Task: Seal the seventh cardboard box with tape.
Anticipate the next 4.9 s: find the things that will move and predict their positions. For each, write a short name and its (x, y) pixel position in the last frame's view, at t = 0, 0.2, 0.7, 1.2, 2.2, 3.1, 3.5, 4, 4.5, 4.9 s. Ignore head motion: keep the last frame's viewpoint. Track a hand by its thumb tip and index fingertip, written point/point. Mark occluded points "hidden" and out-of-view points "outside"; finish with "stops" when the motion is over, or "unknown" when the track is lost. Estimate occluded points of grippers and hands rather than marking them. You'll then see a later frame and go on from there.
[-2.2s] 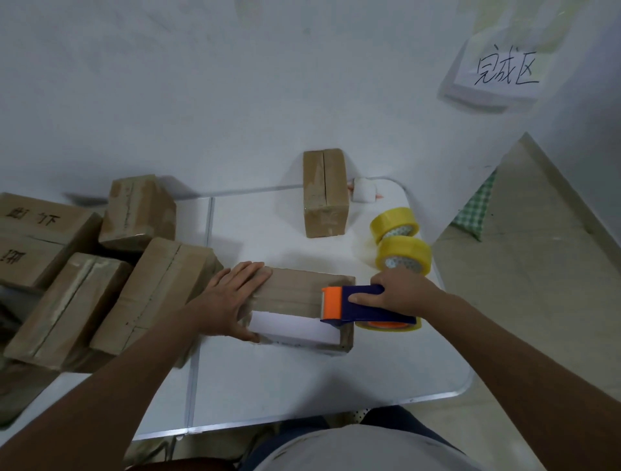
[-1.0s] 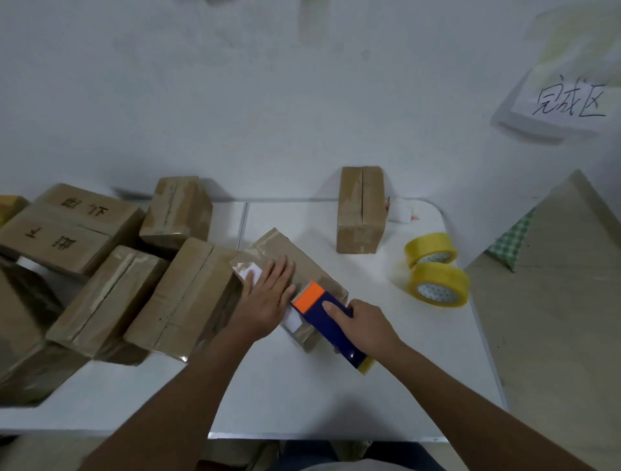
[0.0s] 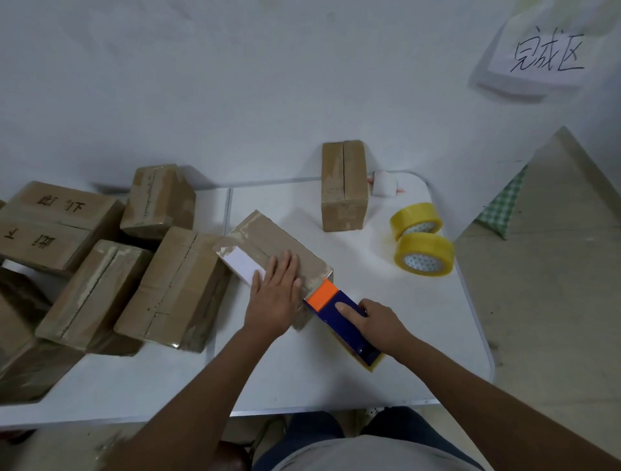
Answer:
blue and orange tape dispenser: (344, 322) (335, 318) (354, 337) (349, 336) (359, 335) (342, 322) (381, 309) (346, 306) stops
left hand: (296, 277)/(293, 252) (289, 274)/(287, 247) (287, 269)/(286, 245) (315, 283)/(307, 252) (316, 283)/(308, 249) (314, 282)/(308, 251) (310, 286)/(309, 254) (287, 311)/(288, 258) (288, 316)/(289, 260) (279, 311)/(291, 259)
right hand: (337, 303)/(352, 318) (328, 297)/(342, 312) (347, 321)/(364, 335) (343, 318)/(364, 335) (355, 327)/(372, 323) (340, 293)/(348, 306) (378, 287)/(384, 290) (350, 296)/(356, 281) (286, 310)/(288, 305) (337, 301)/(332, 301)

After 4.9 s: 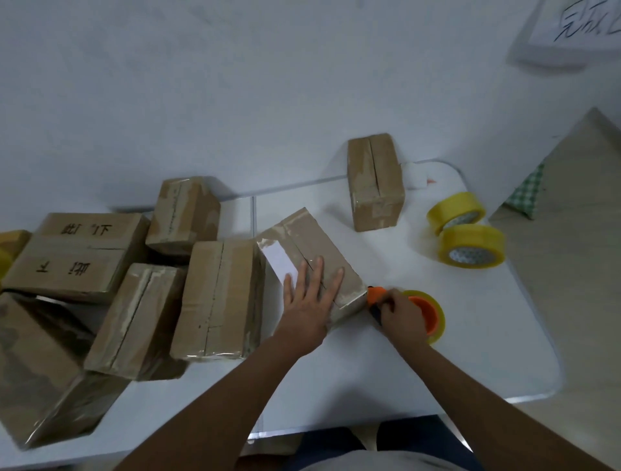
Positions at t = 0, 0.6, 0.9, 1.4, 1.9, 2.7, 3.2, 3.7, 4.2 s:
cardboard box with white label: (310, 267) (315, 275) (325, 272) (345, 263) stops
blue and orange tape dispenser: (406, 311) (404, 309) (412, 276) (433, 283) (440, 305) (426, 308) (436, 309) (439, 305) (442, 307)
left hand: (327, 321)/(337, 267) (315, 330)/(321, 291) (322, 320)/(330, 284) (336, 271)/(340, 268) (365, 267)/(382, 277) (360, 275)/(365, 278) (310, 276)/(318, 280) (314, 283)/(318, 286) (293, 285)/(297, 290)
right hand: (388, 305)/(382, 305) (385, 305)/(396, 318) (428, 275)/(430, 296) (432, 250)/(451, 284) (433, 272)/(440, 292) (411, 277)/(425, 292) (405, 282)/(429, 293) (405, 278)/(438, 290) (408, 283)/(435, 292)

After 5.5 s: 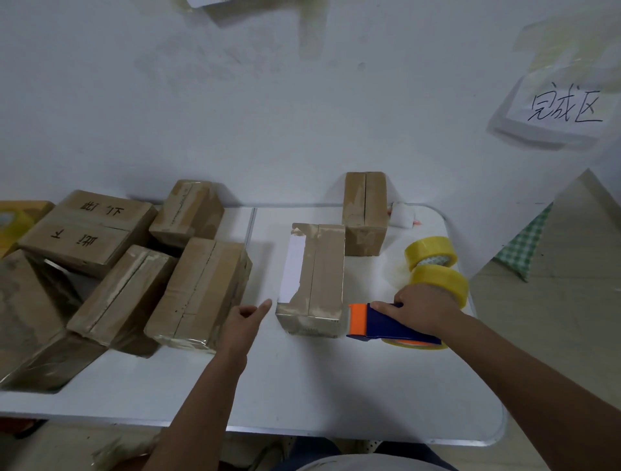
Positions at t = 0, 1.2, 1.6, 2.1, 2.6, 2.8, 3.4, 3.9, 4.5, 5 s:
cardboard box with white label: (312, 278) (312, 278) (312, 278) (311, 274) (310, 273) (304, 274) (291, 276) stops
blue and orange tape dispenser: (396, 325) (369, 342) (366, 342) (366, 342) (362, 340) (362, 338) (364, 330) (373, 335) (396, 338) (376, 331)
left hand: (270, 300)/(260, 310) (248, 290)/(249, 298) (240, 290)/(247, 297) (248, 316)/(277, 302) (318, 297)/(333, 272) (320, 302)/(326, 274) (318, 296)/(317, 269) (319, 296)/(319, 268) (330, 313)/(317, 268) (326, 309)/(315, 267)
right hand: (371, 300)/(402, 317) (350, 314)/(379, 334) (350, 314)/(378, 334) (350, 314)/(376, 335) (348, 314)/(376, 335) (348, 315)/(378, 335) (347, 310)/(375, 325) (362, 318)/(388, 330) (386, 318)/(403, 328) (370, 314)/(387, 315)

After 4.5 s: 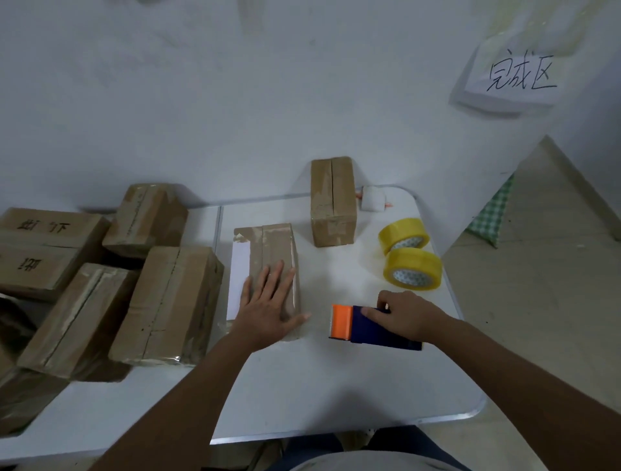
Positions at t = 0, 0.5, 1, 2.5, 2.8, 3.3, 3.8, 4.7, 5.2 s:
blue and orange tape dispenser: (376, 327) (354, 322) (367, 312) (340, 310) stops
left hand: (307, 311)/(289, 265) (303, 307)/(287, 265) (302, 306)/(285, 265) (275, 292)/(286, 281) (278, 327)/(283, 289) (284, 337)/(284, 289) (295, 326)/(286, 287) (288, 326)/(285, 289) (287, 325)/(284, 290)
right hand: (363, 309)/(381, 316) (347, 306)/(365, 305) (364, 301)/(384, 306) (324, 315)/(332, 309) (323, 312)/(334, 304) (323, 314)/(330, 306) (322, 313)/(329, 307) (302, 304)/(301, 296) (302, 311)/(299, 295)

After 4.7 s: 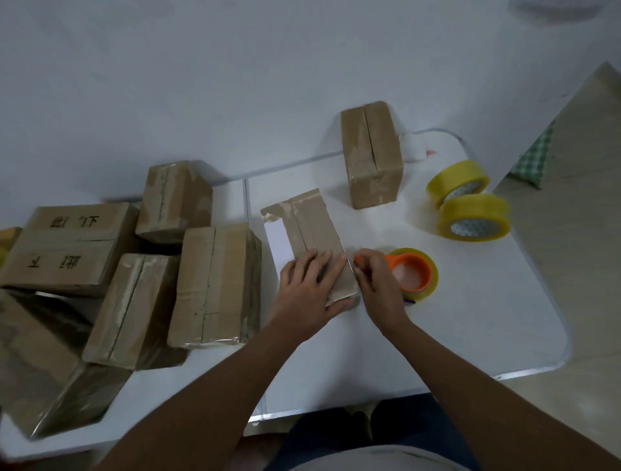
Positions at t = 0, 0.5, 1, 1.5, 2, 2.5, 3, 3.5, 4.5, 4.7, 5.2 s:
cardboard box with white label: (309, 249) (308, 248) (308, 251) (304, 260) (303, 266) (305, 266) (306, 264) (307, 261) (305, 262) (306, 262) (293, 279)
left hand: (348, 296)/(337, 257) (348, 295)/(336, 258) (351, 300)/(339, 257) (257, 314)/(274, 319) (264, 318)/(283, 313) (280, 327)/(281, 325) (267, 328)/(269, 326) (278, 304)/(282, 304) (282, 325)/(282, 298) (283, 323)/(285, 298) (312, 294)/(278, 261)
right hand: (358, 271)/(356, 263) (361, 279)/(354, 262) (347, 289)/(350, 261) (293, 320)/(285, 269) (292, 324)/(287, 277) (296, 324)/(289, 277) (295, 323)/(288, 277) (292, 321)/(289, 276) (289, 322)/(291, 274) (293, 322)/(291, 275) (321, 284)/(327, 260)

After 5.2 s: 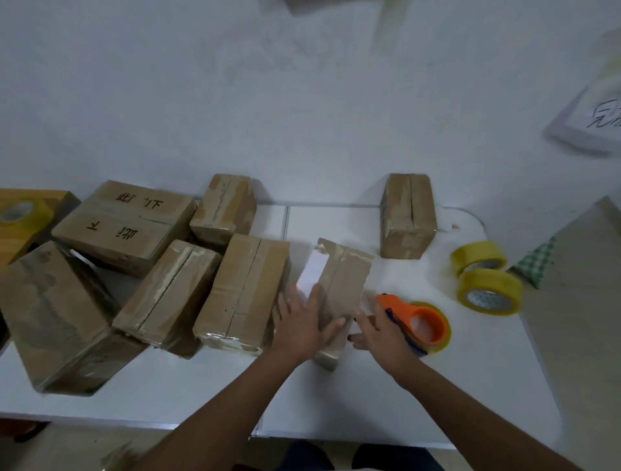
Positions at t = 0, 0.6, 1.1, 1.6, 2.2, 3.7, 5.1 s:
cardboard box with white label: (328, 300) (329, 309) (323, 330) (335, 304) (330, 302) (376, 273) (376, 273)
blue and orange tape dispenser: (414, 324) (414, 324) (414, 324) (414, 324) (411, 325) (428, 291) (433, 303)
left hand: (344, 318)/(316, 282) (339, 349)/(321, 289) (343, 362)/(337, 298) (298, 314)/(341, 287) (340, 354)/(339, 310) (381, 263)/(389, 277) (373, 273)/(378, 281)
right hand: (356, 310)/(362, 291) (374, 286)/(384, 272) (393, 303)/(389, 306) (389, 308)/(384, 306) (413, 339)/(415, 331) (441, 262)/(446, 285) (433, 278)/(445, 292)

